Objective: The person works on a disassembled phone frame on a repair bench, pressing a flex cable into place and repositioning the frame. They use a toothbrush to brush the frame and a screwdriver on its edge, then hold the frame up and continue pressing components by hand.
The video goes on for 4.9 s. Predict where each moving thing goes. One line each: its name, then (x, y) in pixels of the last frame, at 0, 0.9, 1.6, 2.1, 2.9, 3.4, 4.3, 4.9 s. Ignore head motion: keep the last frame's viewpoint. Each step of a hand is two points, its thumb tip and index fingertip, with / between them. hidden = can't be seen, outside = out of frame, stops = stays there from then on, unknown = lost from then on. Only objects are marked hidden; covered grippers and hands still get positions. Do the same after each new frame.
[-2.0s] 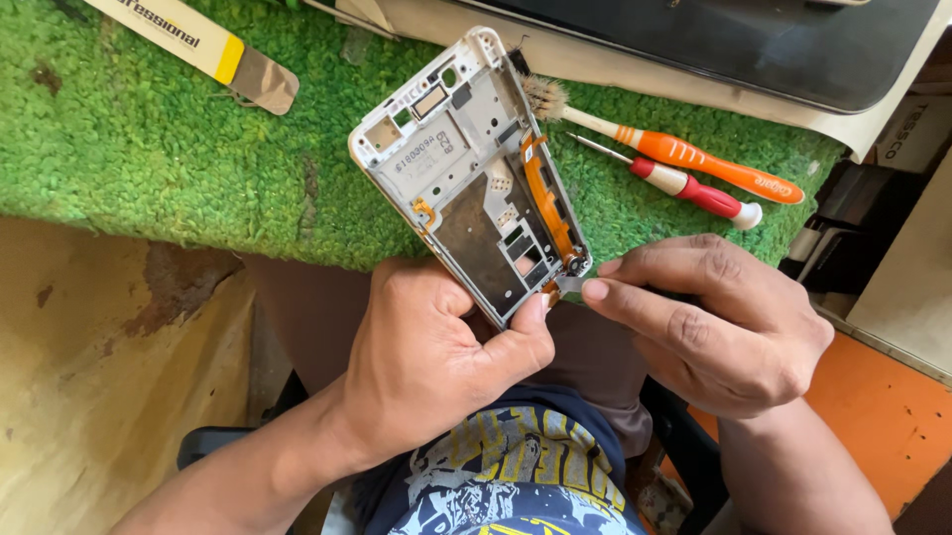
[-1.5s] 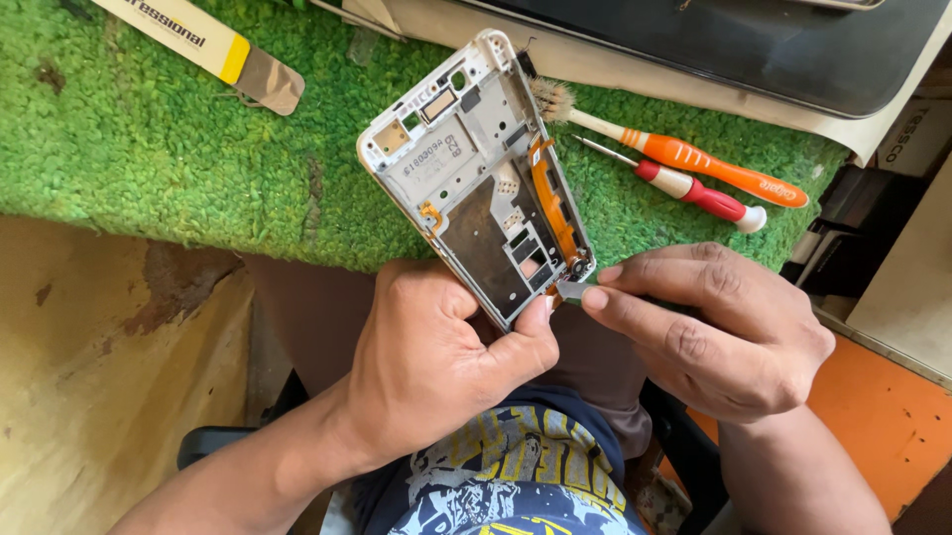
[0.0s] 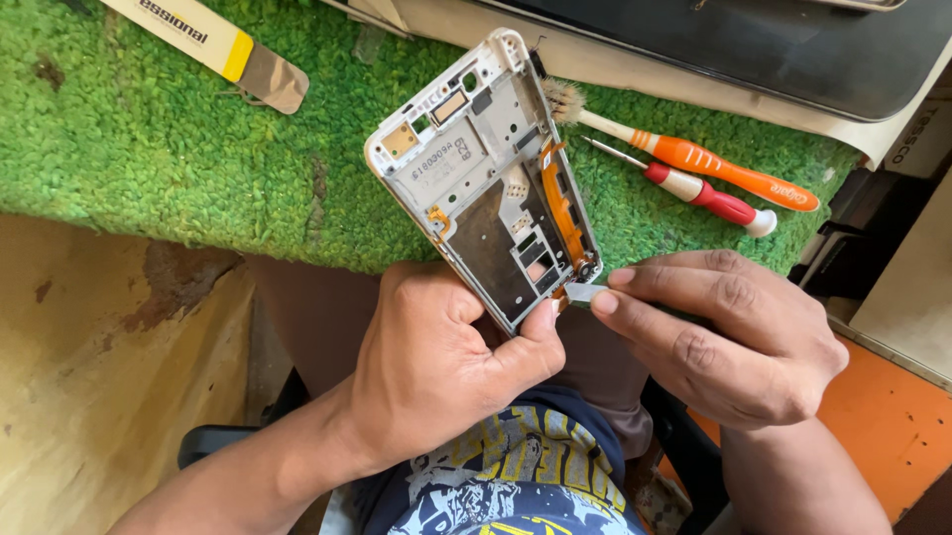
white phone frame with orange flex cable: (485, 181) (484, 181) (484, 180) (484, 180) (516, 285) (564, 383) (572, 366) (601, 397)
small metal pry blade with blue end: (583, 293) (584, 291) (582, 293) (585, 295) (636, 250) (658, 279) (695, 263) (695, 263)
black phone speaker module: (537, 64) (537, 64) (537, 64) (537, 64) (537, 64) (537, 64) (537, 64) (484, 128)
left hand: (555, 319)/(545, 305) (554, 318)/(546, 306) (555, 316)/(540, 313) (555, 318)/(538, 310) (529, 312)/(552, 332) (550, 369)/(579, 356) outside (464, 160)/(436, 101)
right hand: (599, 286)/(613, 289) (599, 288)/(610, 286) (602, 282)/(611, 286) (608, 281)/(617, 284) (652, 249)/(667, 244) (697, 308)/(696, 270) (668, 289)/(651, 255) (619, 365)/(675, 257)

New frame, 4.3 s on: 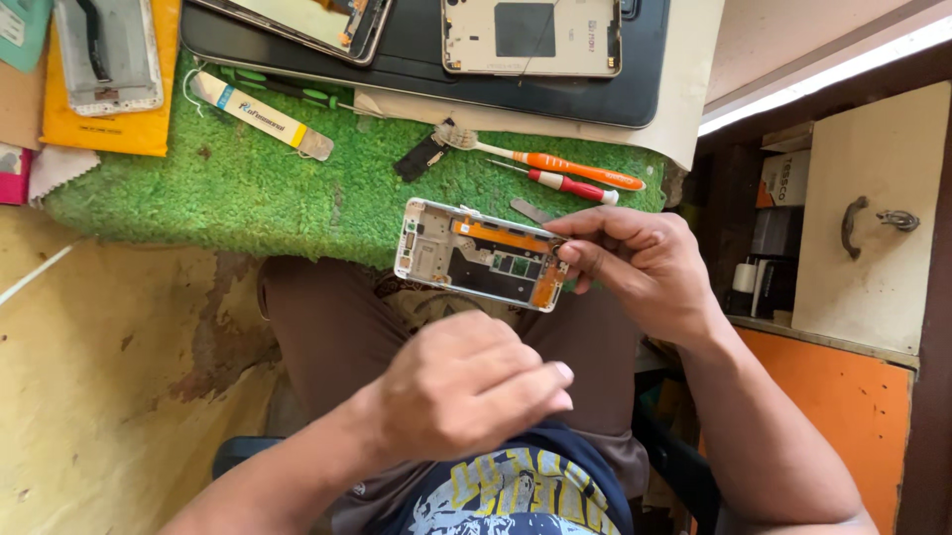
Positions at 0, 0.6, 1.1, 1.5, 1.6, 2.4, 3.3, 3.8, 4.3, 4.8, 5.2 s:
white phone frame with orange flex cable: (482, 256) (477, 230) (476, 218) (479, 185) (479, 185) (479, 185) (479, 185) (479, 185) (475, 193) (477, 191) (470, 185)
black phone speaker module: (421, 155) (424, 150) (410, 122) (540, 236) (557, 257) (544, 242) (555, 233) (558, 192) (539, 220) (532, 219) (530, 216)
left hand: (562, 403)/(556, 375) (415, 167)/(395, 134) (393, 147)/(388, 148) (502, 254)/(500, 239) (522, 280)/(520, 262) (506, 274)/(527, 250) (510, 241)/(515, 225) (504, 248)/(493, 181) (504, 258)/(529, 198) (502, 255)/(523, 199) (498, 257)/(519, 188)
right hand: (566, 246)/(551, 228) (537, 293)/(550, 209) (529, 272)/(546, 186) (542, 271)/(566, 208) (549, 269)/(567, 232) (587, 254)/(601, 215) (583, 258)/(577, 219) (568, 217)/(588, 202) (522, 257)/(551, 248) (536, 266)/(548, 234) (530, 258)/(563, 189)

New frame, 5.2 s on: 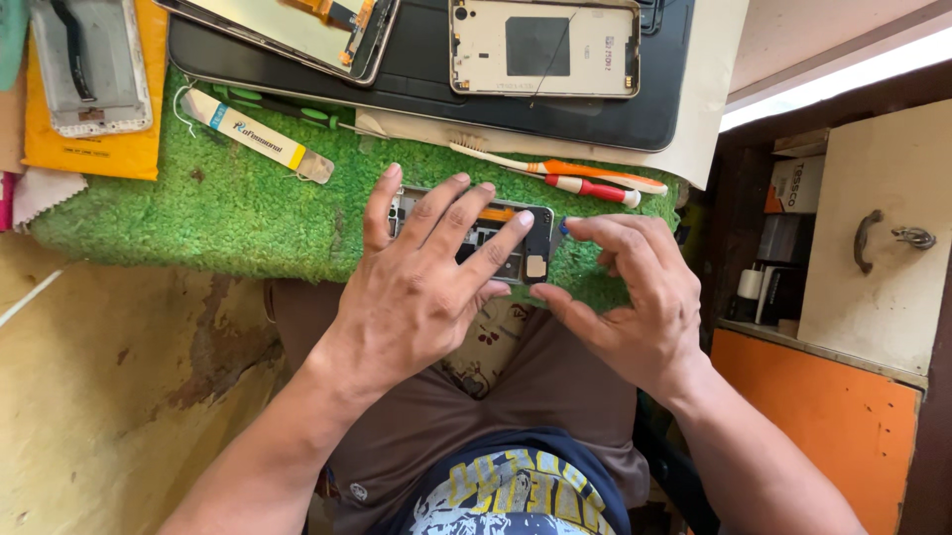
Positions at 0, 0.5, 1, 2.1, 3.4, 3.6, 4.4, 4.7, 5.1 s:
white phone frame with orange flex cable: (479, 235) (468, 235) (476, 240) (478, 238) (489, 266) (504, 239) (433, 205) (473, 254) (480, 222)
black phone speaker module: (538, 245) (531, 247) (529, 251) (534, 241) (541, 328) (550, 323) (523, 259) (561, 284) (558, 236)
left hand: (504, 286)/(528, 218) (494, 285)/(516, 209) (498, 285)/(528, 227) (499, 277)/(535, 230) (495, 344)/(509, 317) (508, 340)/(531, 339) (495, 281)/(489, 266) (532, 299)/(533, 281) (538, 353)/(479, 364)
right hand: (537, 288)/(574, 221) (525, 302)/(553, 191) (528, 301)/(563, 184) (536, 285)/(537, 269) (602, 277)/(577, 258) (586, 285)/(568, 286) (568, 278)/(577, 225) (541, 309)/(567, 246) (557, 246)/(567, 183)

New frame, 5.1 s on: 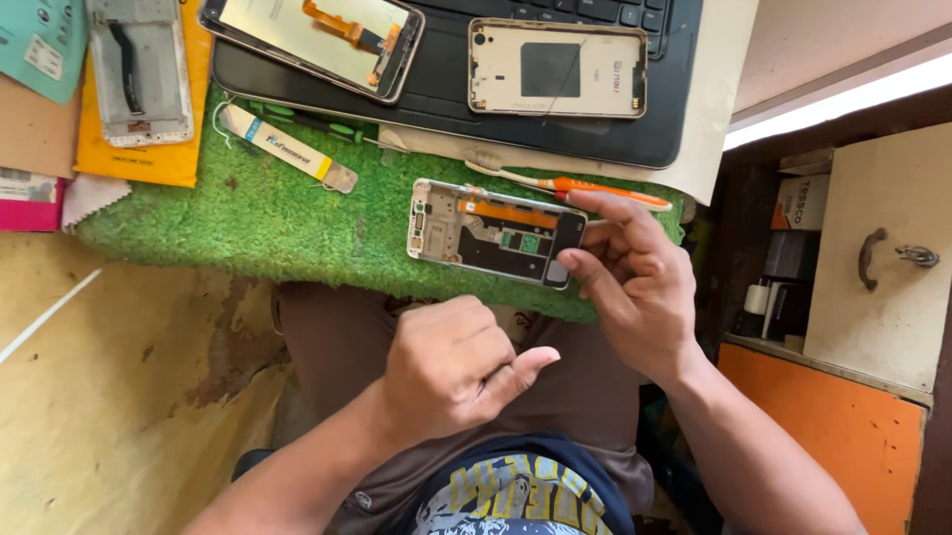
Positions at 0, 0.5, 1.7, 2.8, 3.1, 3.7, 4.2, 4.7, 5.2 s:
white phone frame with orange flex cable: (494, 233) (510, 242) (497, 237) (479, 208) (492, 236) (476, 246) (479, 245) (475, 246) (485, 247)
black phone speaker module: (565, 248) (554, 248) (554, 248) (536, 198) (547, 238) (530, 254) stops
red and white precision screwdriver: (564, 196) (564, 196) (564, 196) (719, 172) (812, 159) (556, 174) (549, 194) (532, 206) (582, 219)
left hand: (545, 358)/(489, 367) (511, 292)/(500, 238) (501, 287)/(493, 196) (495, 267)/(457, 158) (508, 295)/(482, 195) (486, 304)/(476, 206) (485, 300)/(481, 213) (484, 303)/(476, 215) (502, 299)/(516, 207)
right hand: (564, 257)/(575, 198) (604, 249)/(573, 194) (580, 253)/(574, 218) (697, 205)/(718, 189) (780, 190)/(779, 171) (566, 202)/(545, 185) (560, 203)/(551, 180) (552, 206)/(557, 191) (598, 232)/(572, 208)

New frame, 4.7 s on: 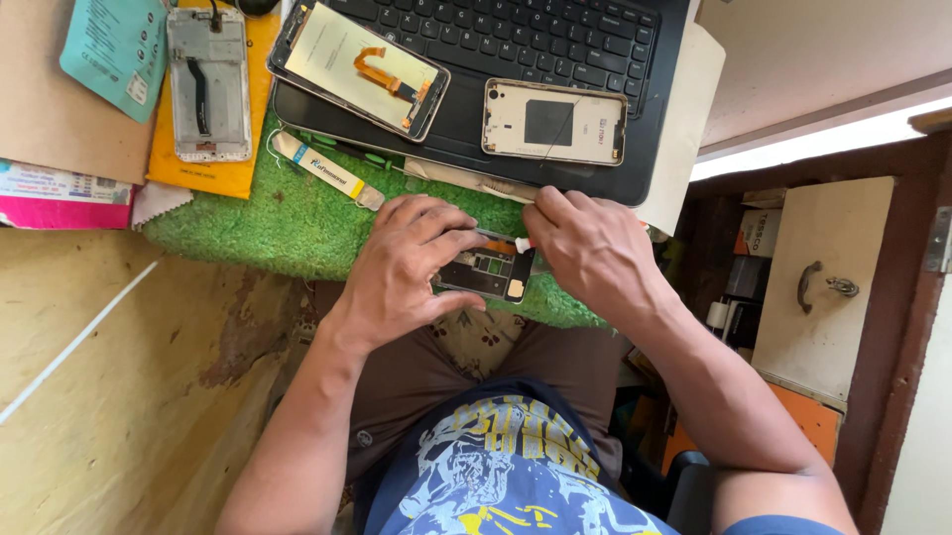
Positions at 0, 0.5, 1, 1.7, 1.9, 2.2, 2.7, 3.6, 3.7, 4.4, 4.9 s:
red and white precision screwdriver: (524, 244) (564, 261) (562, 267) (659, 227) (663, 227) (625, 217) (606, 216) (580, 242) (566, 247) (565, 243) (565, 238)
left hand: (480, 310)/(478, 240) (494, 307)/(510, 236) (500, 306)/(521, 252) (512, 316)/(532, 248) (511, 316)/(535, 251) (511, 318)/(535, 252) (513, 314)/(537, 251) (515, 311)/(536, 249) (516, 311)/(535, 249) (527, 302)/(521, 247) (526, 301)/(521, 248)
right hand: (538, 234)/(543, 223) (573, 257)/(553, 238) (572, 262)/(546, 240) (643, 235)/(667, 180) (656, 235)/(702, 205) (622, 221)/(665, 184) (602, 223)/(636, 191) (570, 247)/(597, 220) (558, 251)/(577, 231) (551, 246)/(568, 235) (561, 245)/(575, 225)

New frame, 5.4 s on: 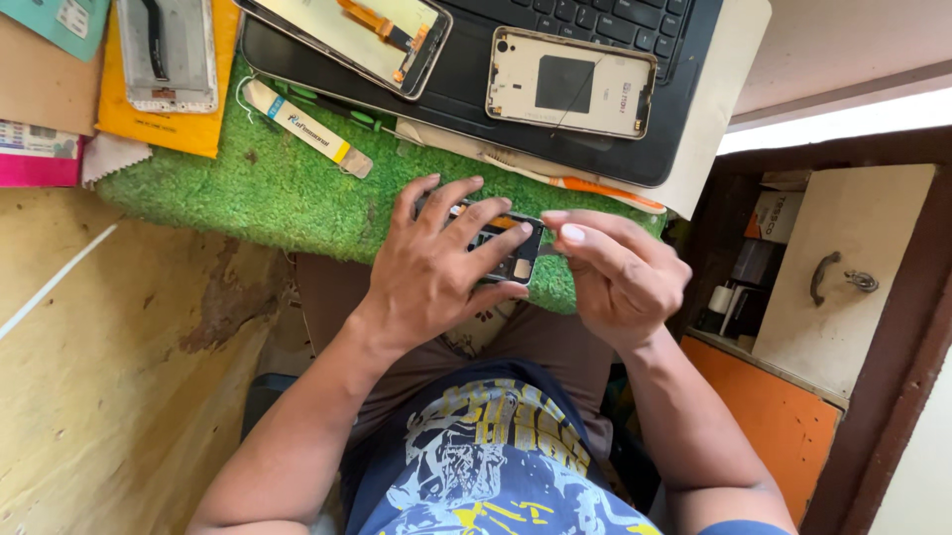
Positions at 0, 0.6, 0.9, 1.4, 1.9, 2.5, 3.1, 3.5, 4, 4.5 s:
white phone frame with orange flex cable: (485, 242) (483, 240) (485, 238) (511, 253) (418, 224) (420, 222) (421, 225) (422, 224) (421, 224) (519, 247)
red and white precision screwdriver: (559, 233) (573, 228) (579, 227) (577, 233) (581, 228) (588, 226) (640, 246) (658, 236) (656, 230) (638, 212)
left hand: (525, 288)/(523, 229) (524, 288)/(524, 223) (523, 289)/(521, 219) (526, 244)/(530, 218) (533, 224)/(532, 215) (548, 218)/(543, 214) (543, 208)/(534, 213) (540, 213)/(536, 209) (555, 200)/(541, 199) (532, 287)/(543, 205)
right hand: (561, 234)/(571, 222) (560, 229)/(588, 217) (563, 250)/(592, 203) (559, 240)/(578, 199) (565, 229)/(582, 198) (586, 234)/(605, 203) (643, 242)/(676, 226) (678, 230)/(703, 213) (676, 226)/(698, 210) (657, 207)/(684, 181)

